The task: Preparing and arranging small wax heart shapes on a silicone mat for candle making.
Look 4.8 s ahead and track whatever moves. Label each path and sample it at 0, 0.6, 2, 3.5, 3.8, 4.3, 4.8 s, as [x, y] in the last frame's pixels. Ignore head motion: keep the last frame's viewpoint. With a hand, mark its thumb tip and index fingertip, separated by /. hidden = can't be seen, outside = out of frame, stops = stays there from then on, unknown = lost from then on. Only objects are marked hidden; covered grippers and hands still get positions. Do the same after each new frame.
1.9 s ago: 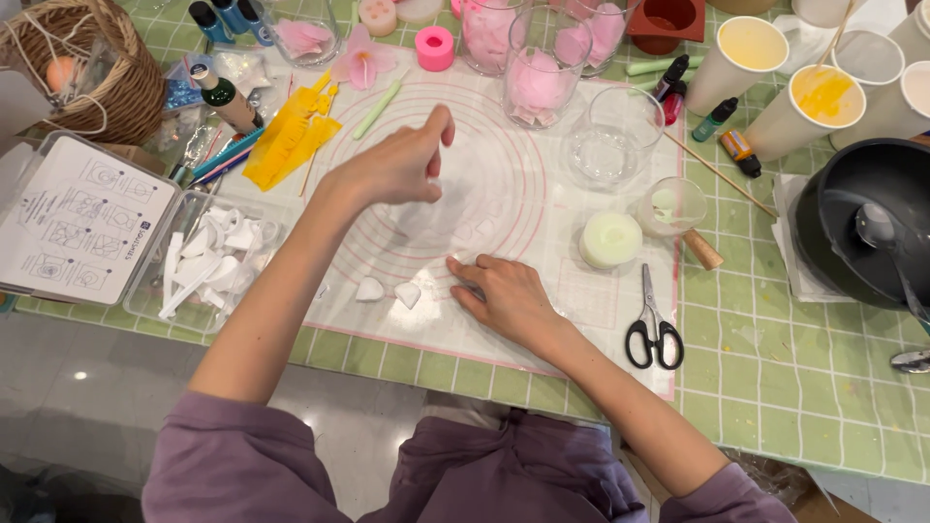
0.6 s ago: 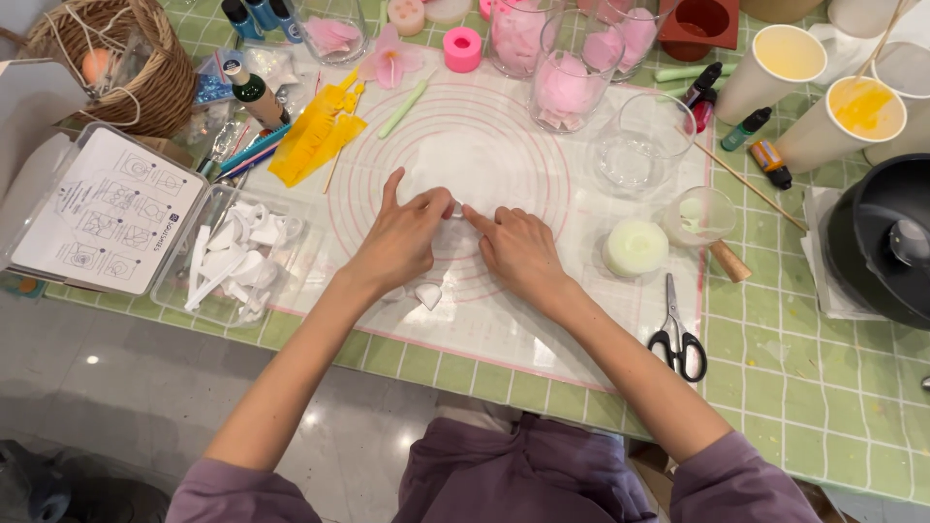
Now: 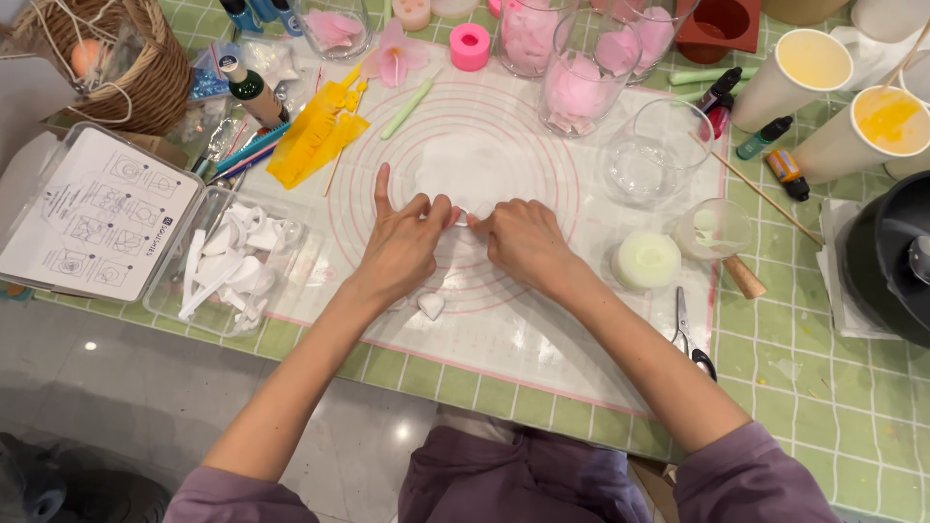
small white heart-shaped outline cutter: [461, 218] [457, 216] [438, 183] [437, 223] [438, 229] [439, 222] [438, 220]
left hand: [429, 230]/[445, 216] [452, 222]/[458, 193] [441, 198]/[448, 150] [389, 247]/[415, 214] [394, 247]/[418, 230] [430, 231]/[435, 203] [433, 226]/[451, 198]
right hand: [483, 225]/[475, 232] [482, 301]/[464, 279] [473, 309]/[456, 283] [460, 256]/[445, 225] [452, 244]/[449, 244] [470, 296]/[454, 268] [476, 309]/[457, 284]

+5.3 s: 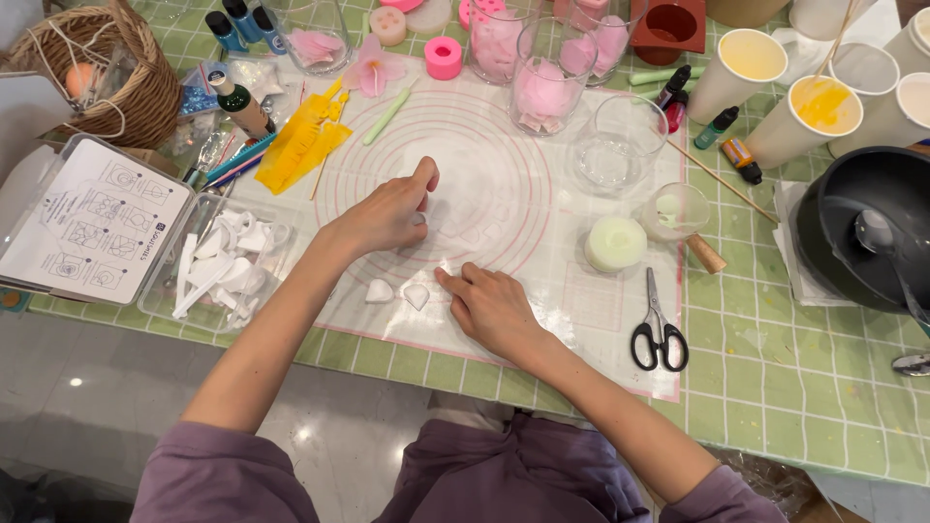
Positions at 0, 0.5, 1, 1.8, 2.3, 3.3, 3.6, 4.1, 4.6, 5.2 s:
small white heart-shaped outline cutter: [420, 218] hidden hidden [443, 248] [463, 270] [473, 278] stops
left hand: [419, 227]/[427, 189] [396, 199]/[384, 153] [401, 223]/[394, 184] [444, 257]/[434, 222] [470, 276]/[463, 243] [473, 235]/[470, 213] [473, 234]/[467, 213] [469, 231]/[464, 211] [476, 239]/[469, 206] [442, 178]/[433, 154]
right hand: [457, 299]/[439, 275] [465, 300]/[446, 271] [514, 263]/[510, 250] [503, 257]/[496, 240] [502, 256]/[506, 248] [509, 257]/[512, 247] [501, 253]/[502, 237] [500, 254]/[493, 239] [493, 225]/[496, 217] [485, 179]/[494, 165]

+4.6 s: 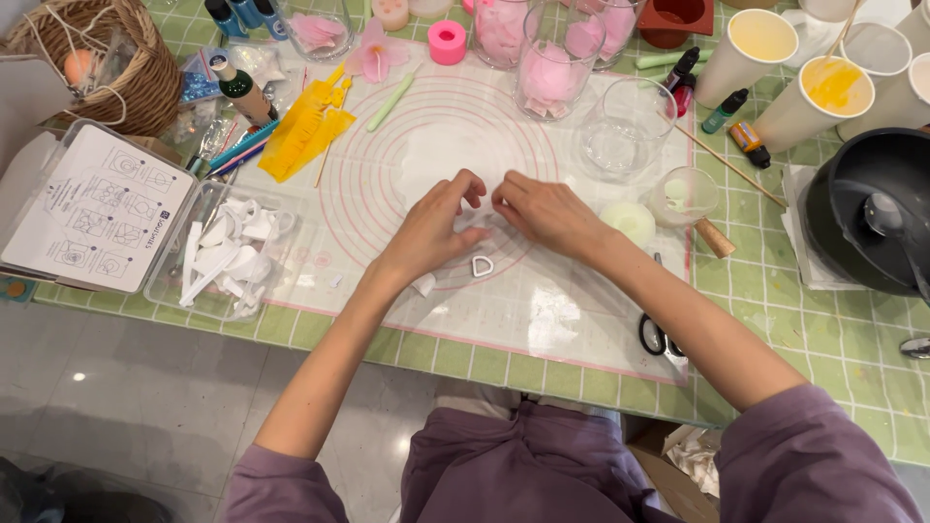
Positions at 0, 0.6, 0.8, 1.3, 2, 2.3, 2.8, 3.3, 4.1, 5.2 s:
white petal-shaped plastic cutter: [424, 285] [424, 285] [424, 285] [424, 285] [424, 285] [424, 285] [424, 285] [424, 285] [429, 276] [538, 283]
left hand: [484, 227]/[478, 193] [448, 166]/[439, 142] [448, 169]/[432, 139] [425, 161]/[423, 136] [494, 274]/[494, 247] [486, 292]/[490, 263] [463, 212]/[454, 174] [426, 175]/[424, 161] [426, 292]/[440, 263] [489, 210]/[503, 196]
right hand: [500, 214]/[503, 205] [491, 167]/[500, 152] [489, 151]/[500, 142] [490, 153]/[485, 148] [503, 198]/[493, 177] [499, 189]/[494, 164] [485, 168]/[486, 154] [501, 160]/[502, 144] [585, 295]/[580, 283] [578, 302]/[574, 291]

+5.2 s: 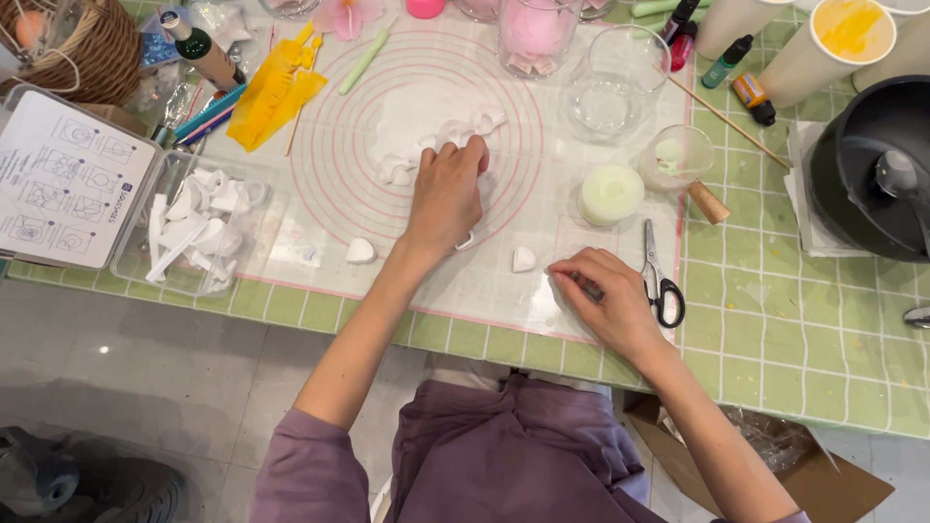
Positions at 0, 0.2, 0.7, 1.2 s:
left hand: [466, 184]/[480, 169] [465, 185]/[481, 166] [470, 190]/[484, 151] [442, 172]/[450, 141]

